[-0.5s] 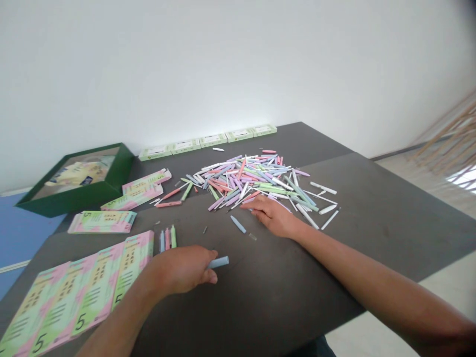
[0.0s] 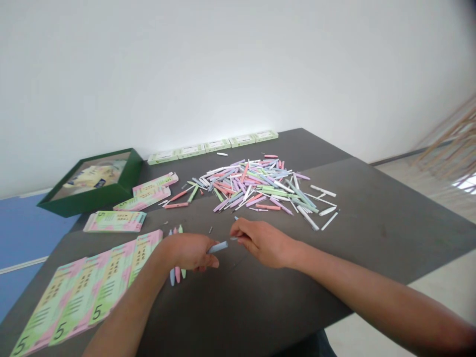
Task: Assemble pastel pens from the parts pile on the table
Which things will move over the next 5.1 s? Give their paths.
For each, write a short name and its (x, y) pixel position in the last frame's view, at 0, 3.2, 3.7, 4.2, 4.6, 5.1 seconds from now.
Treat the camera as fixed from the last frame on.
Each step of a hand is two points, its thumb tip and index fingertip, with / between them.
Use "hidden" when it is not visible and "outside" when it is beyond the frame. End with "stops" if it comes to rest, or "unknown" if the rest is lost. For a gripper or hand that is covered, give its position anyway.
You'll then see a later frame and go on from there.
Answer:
light blue pen barrel: (218, 247) (178, 229) (182, 232) (181, 235) stops
white ink refill: (329, 220) (329, 220) (343, 206) (232, 236) (242, 231) (270, 241)
left hand: (215, 264)/(210, 269) (187, 242)/(189, 230) (186, 248)/(191, 225) (187, 251)/(194, 235) (191, 251)/(195, 229) unknown

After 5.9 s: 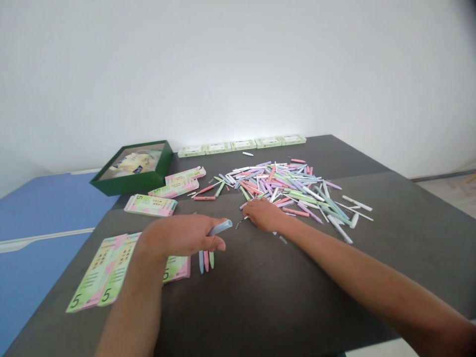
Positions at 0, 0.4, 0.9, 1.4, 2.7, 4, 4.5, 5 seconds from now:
light blue pen barrel: (221, 227) (222, 226) (222, 225) (223, 225) (225, 228) (227, 232) stops
white ink refill: (246, 217) (246, 217) (246, 221) (245, 223) (243, 228) hidden hidden (248, 230)
small metal spring: (238, 225) (238, 225) (237, 229) (238, 230) (238, 234) hidden (238, 236) (239, 237)
left hand: (226, 243)/(227, 236) (227, 243)/(228, 234) (228, 242)/(228, 238) (230, 243)/(226, 243) (230, 247)/(228, 244) (232, 251)/(228, 253) stops
right hand: (249, 217)/(247, 217) (248, 217)/(245, 217) (248, 219)/(245, 220) (248, 222)/(245, 222) (245, 229)/(242, 227) (237, 237)/(235, 235) (241, 232)/(240, 232) (250, 232)/(250, 229)

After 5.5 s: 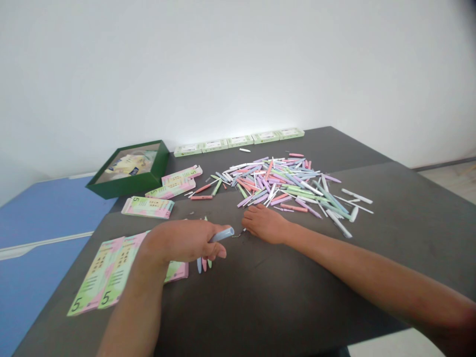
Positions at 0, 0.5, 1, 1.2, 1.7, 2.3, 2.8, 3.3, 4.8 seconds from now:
white ink refill: (245, 229) (244, 230) (242, 230) (242, 230) (238, 232) (253, 209) (272, 210) (269, 217) (247, 233)
small metal spring: (237, 236) (238, 236) (238, 232) (238, 233) (241, 216) (244, 195) hidden hidden hidden
left hand: (226, 255)/(226, 253) (226, 255)/(227, 251) (226, 254)/(228, 248) (226, 255)/(228, 248) (225, 254)/(227, 250) (226, 254)/(230, 240) (229, 256)/(235, 236) (229, 255)/(231, 250) (227, 256)/(228, 247)
right hand: (247, 230)/(248, 228) (247, 230)/(248, 228) (245, 230)/(246, 228) (244, 231)/(245, 229) (240, 233)/(241, 231) (248, 200)/(248, 203) (272, 196)/(260, 191) (269, 198)/(256, 204) (262, 228)/(249, 225)

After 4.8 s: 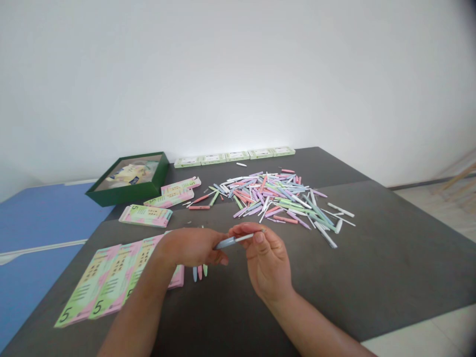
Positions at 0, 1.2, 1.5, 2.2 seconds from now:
light blue tapered pen tip section: (258, 243) (258, 243) (258, 243) (277, 216)
right hand: (257, 234)/(246, 231) (265, 233)/(266, 210) (268, 232)/(266, 229) (278, 216)/(280, 212)

